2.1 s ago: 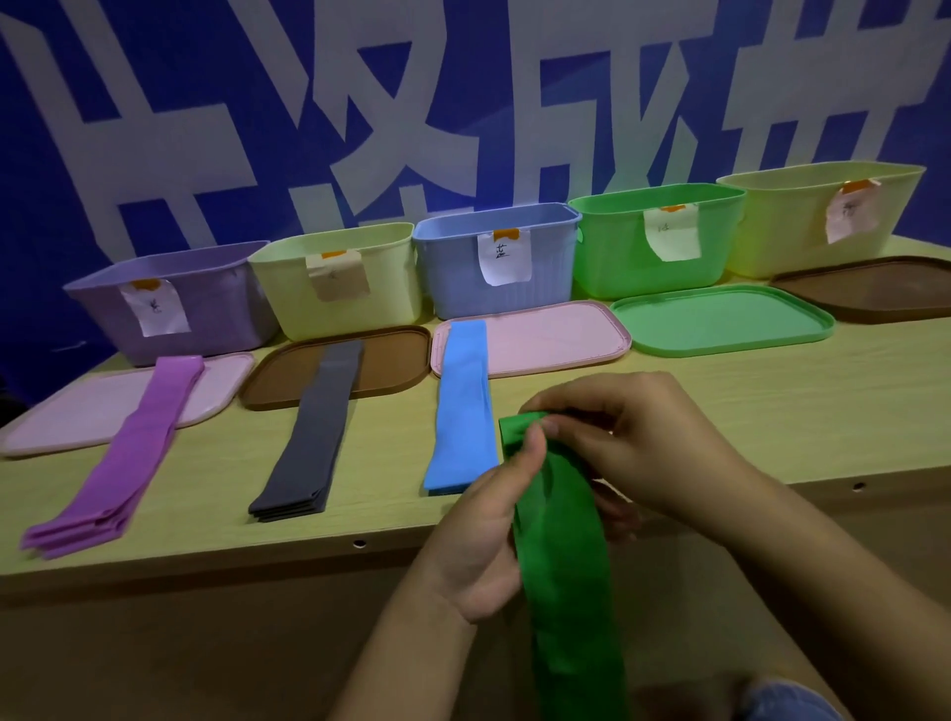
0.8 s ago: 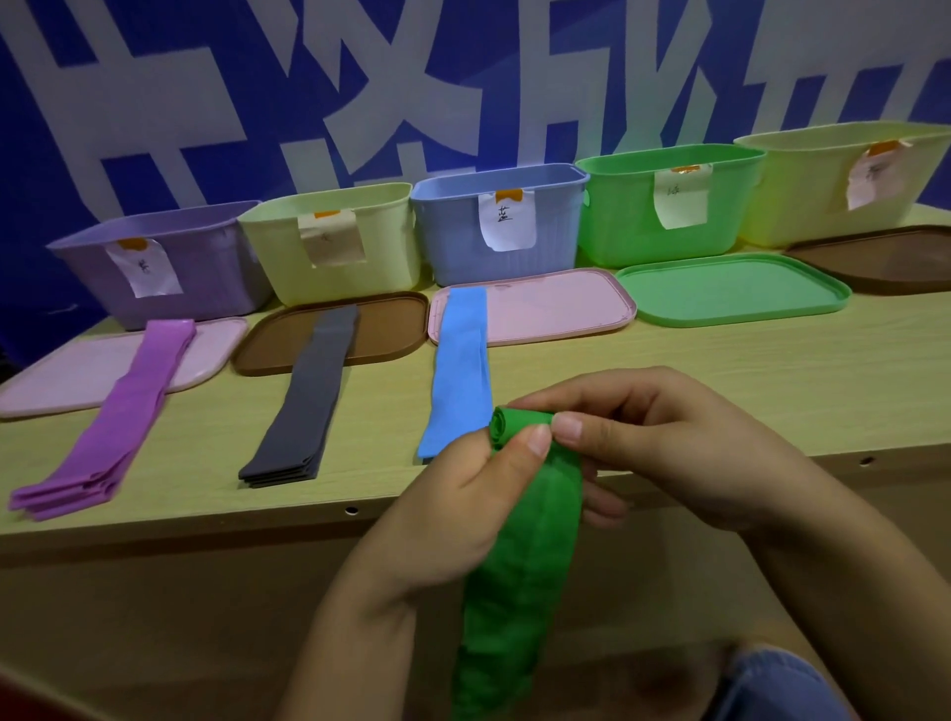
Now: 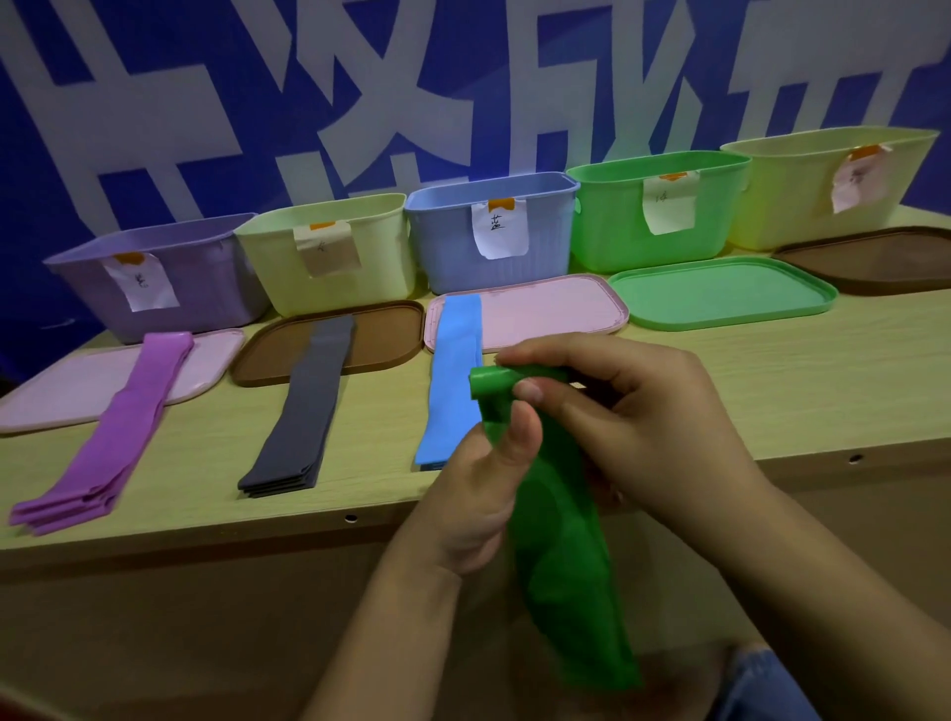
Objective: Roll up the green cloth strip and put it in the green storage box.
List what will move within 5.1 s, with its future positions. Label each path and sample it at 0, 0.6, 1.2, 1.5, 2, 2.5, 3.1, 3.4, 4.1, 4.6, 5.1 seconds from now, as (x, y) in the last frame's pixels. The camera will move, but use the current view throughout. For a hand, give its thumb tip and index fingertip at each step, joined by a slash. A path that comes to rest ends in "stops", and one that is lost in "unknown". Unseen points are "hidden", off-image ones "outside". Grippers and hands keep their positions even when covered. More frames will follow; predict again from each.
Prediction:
green cloth strip: (553, 513) (535, 464) (532, 468) (532, 530) (530, 473) (535, 443) (530, 470) (527, 489) (533, 488) (568, 485) (554, 450)
left hand: (556, 399)/(609, 400) (527, 394)/(570, 476) (527, 413)/(575, 469) (535, 441)/(573, 430) (533, 450)/(571, 409) (528, 389)/(574, 458) (515, 394)/(584, 468) (576, 412)/(556, 402) (511, 391)/(538, 398) (600, 421)/(624, 443) (541, 377)/(603, 454)
right hand: (514, 382)/(494, 359) (527, 390)/(500, 367) (539, 404)/(494, 408) (528, 437)/(506, 410) (524, 414)/(497, 368) (534, 391)/(524, 342) (516, 416)/(507, 398) (546, 384)/(534, 402) (560, 381)/(539, 396) (538, 378)/(535, 375) (529, 368)/(529, 356)

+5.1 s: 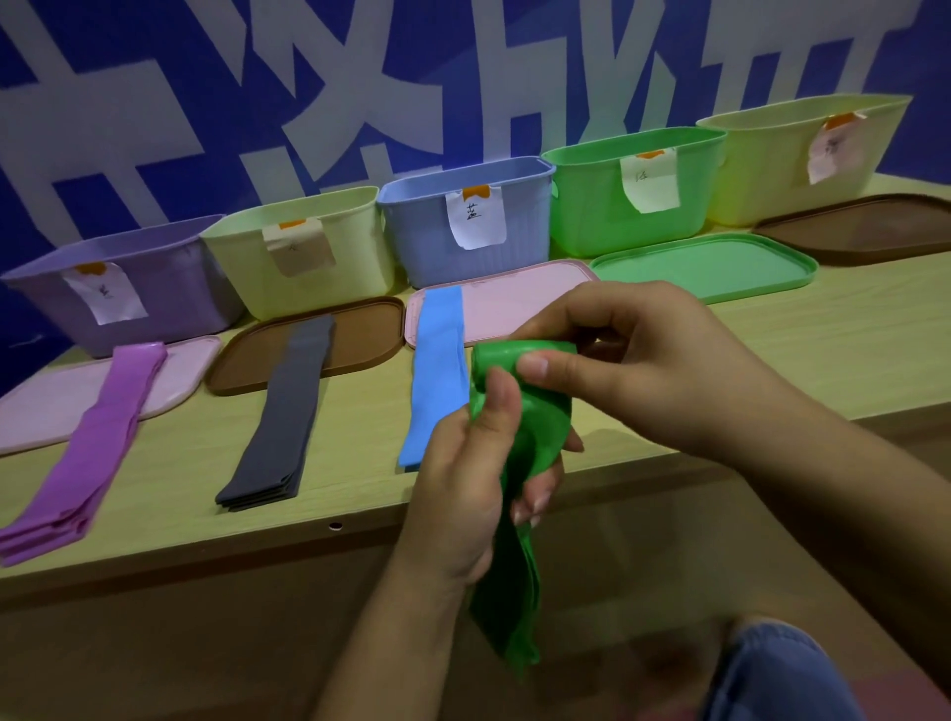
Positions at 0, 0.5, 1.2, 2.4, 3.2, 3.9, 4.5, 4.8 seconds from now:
green cloth strip: (535, 446) (528, 466) (534, 484) (530, 437) (540, 492) (536, 446) (532, 433) (513, 458)
left hand: (514, 373)/(586, 447) (503, 378)/(577, 454) (533, 380)/(587, 391) (505, 358)/(592, 436) (549, 383)/(599, 383) (529, 360)/(605, 395) (529, 358)/(588, 441) (468, 363)/(562, 435)
right hand: (505, 362)/(506, 350) (514, 417)/(500, 374) (524, 372)/(510, 389) (521, 361)/(516, 332) (541, 365)/(529, 412) (532, 370)/(512, 353) (533, 373)/(502, 334) (508, 407)/(468, 362)

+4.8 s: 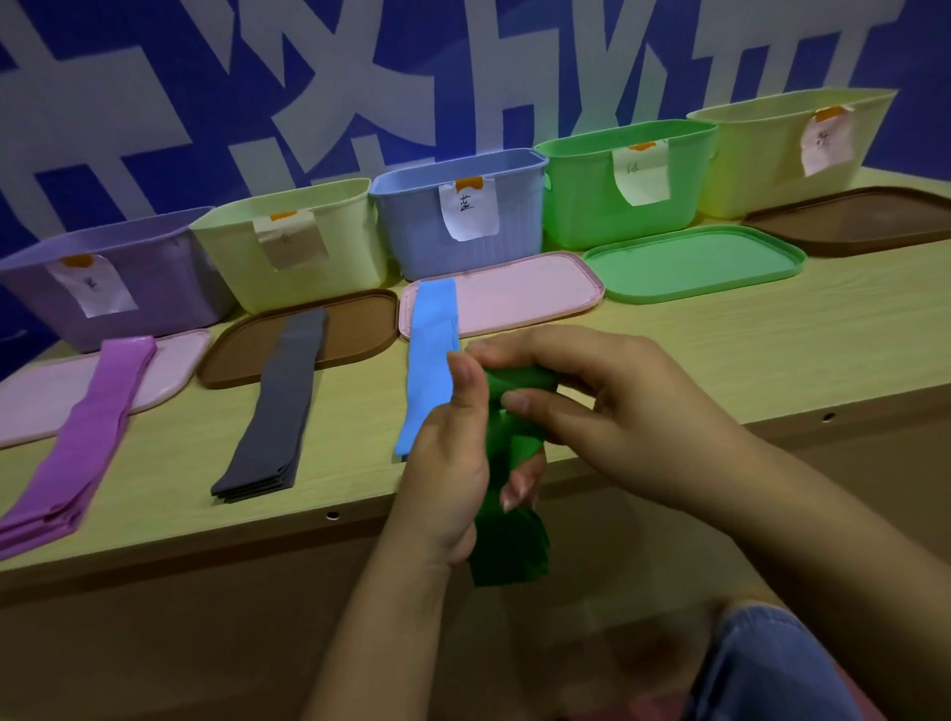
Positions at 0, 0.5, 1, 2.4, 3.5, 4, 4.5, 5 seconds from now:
green cloth strip: (511, 443) (505, 439) (519, 418) (523, 466) (534, 419) (515, 427) (527, 438) (531, 405)
left hand: (467, 349)/(560, 420) (514, 359)/(549, 404) (528, 389)/(566, 354) (542, 408)/(566, 377) (538, 400)/(575, 439) (516, 372)/(557, 423) (534, 437)/(556, 388) (587, 437)/(615, 444)
right hand: (506, 393)/(465, 349) (528, 327)/(487, 370) (517, 343)/(500, 317) (517, 373)/(494, 384) (533, 377)/(517, 344) (519, 414)/(496, 368) (525, 387)/(499, 385) (549, 337)/(515, 347)

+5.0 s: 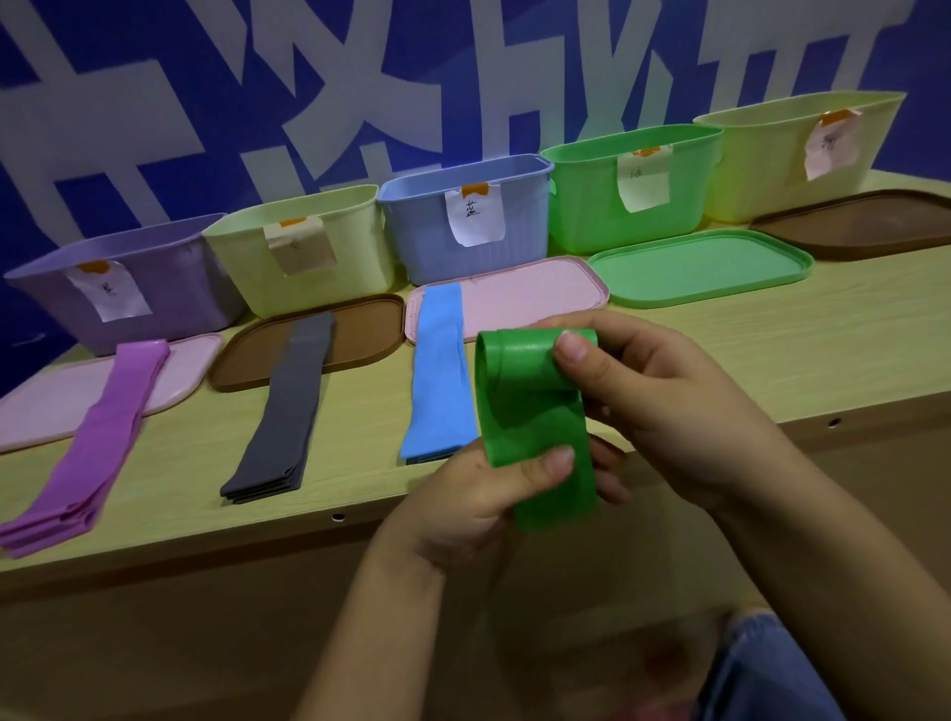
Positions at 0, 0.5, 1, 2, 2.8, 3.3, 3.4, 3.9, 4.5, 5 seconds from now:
green cloth strip: (532, 409) (524, 396) (527, 426) (547, 403) (539, 385) (543, 392) (539, 389) (560, 372) (541, 387) (531, 403)
left hand: (587, 441)/(616, 448) (538, 398)/(599, 451) (519, 385)/(577, 457) (579, 422)/(555, 404) (542, 382)/(546, 372) (557, 396)/(552, 390) (556, 407)/(550, 385) (547, 425)/(536, 387) (519, 429)/(542, 402) (501, 388)/(512, 376)
right hand: (549, 343)/(516, 352) (535, 380)/(516, 349) (544, 396)/(517, 372) (557, 371)/(545, 354) (529, 396)/(530, 344) (546, 400)/(520, 349) (545, 391)/(526, 345) (565, 364)/(555, 321) (538, 403)/(521, 337) (529, 437)/(505, 369)

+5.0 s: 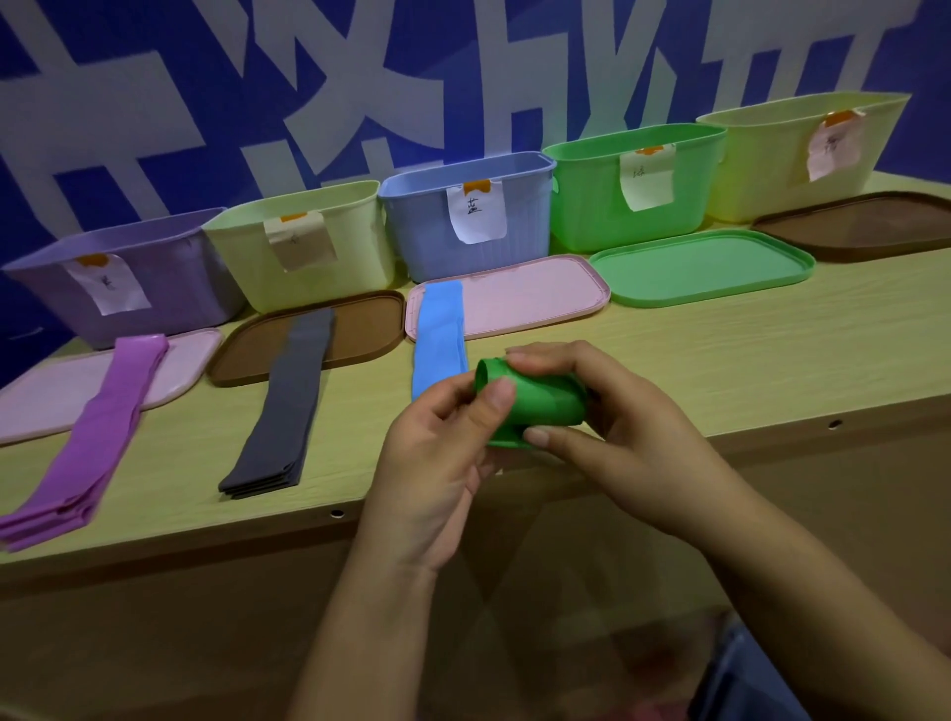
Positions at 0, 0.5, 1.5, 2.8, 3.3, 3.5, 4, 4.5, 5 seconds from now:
green cloth strip: (532, 401) (533, 397) (550, 401) (577, 312) (576, 171) (593, 104) (638, 48) (626, 178) (627, 204)
left hand: (502, 385)/(512, 374) (541, 426)/(515, 359) (528, 356)/(526, 409) (542, 251)/(544, 319) (604, 155)/(588, 153) (612, 89)/(607, 77) (645, 52)/(624, 65) (632, 191)/(614, 191) (630, 217)/(627, 201)
right hand: (529, 435)/(506, 367) (575, 350)/(547, 341) (542, 413)/(542, 359) (590, 254)/(622, 305) (597, 150)/(599, 155) (614, 105)/(610, 109) (714, 12)/(690, 48) (706, 94)/(705, 89) (702, 109)/(701, 103)

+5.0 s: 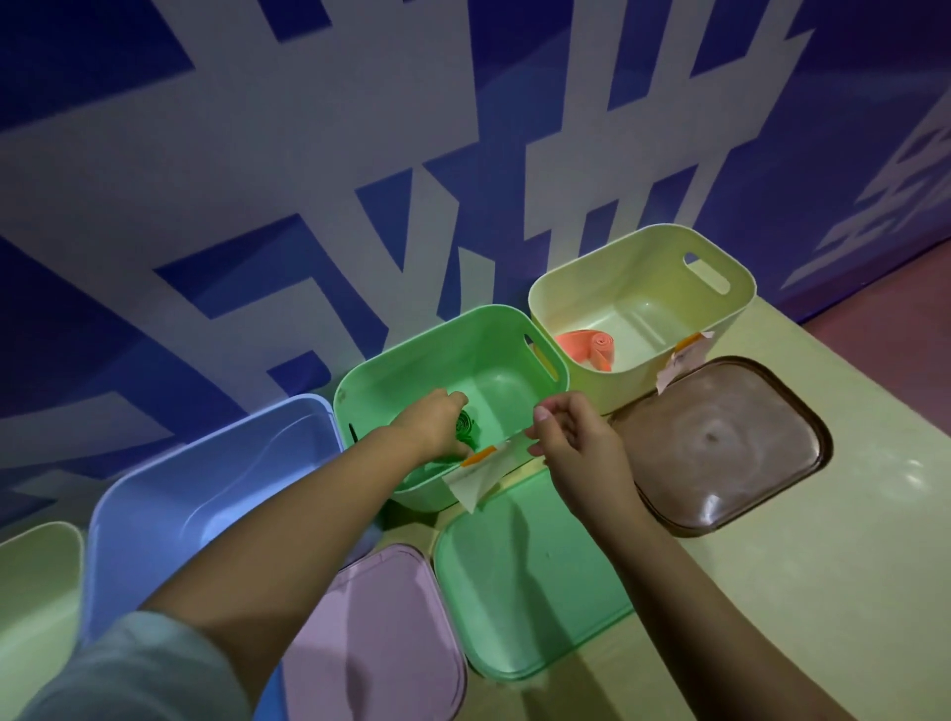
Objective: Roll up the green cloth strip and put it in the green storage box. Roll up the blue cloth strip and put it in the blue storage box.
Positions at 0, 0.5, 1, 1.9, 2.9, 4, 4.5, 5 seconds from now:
green cloth strip: (465, 431) (429, 558) hidden hidden hidden hidden hidden hidden
blue cloth strip: (272, 702) (272, 702) (272, 702) (309, 669) outside outside outside outside
left hand: (471, 452)/(464, 395) (347, 583)/(318, 526) outside outside outside outside outside outside
right hand: (535, 409)/(533, 416) (471, 569)/(468, 597) outside outside outside outside outside outside

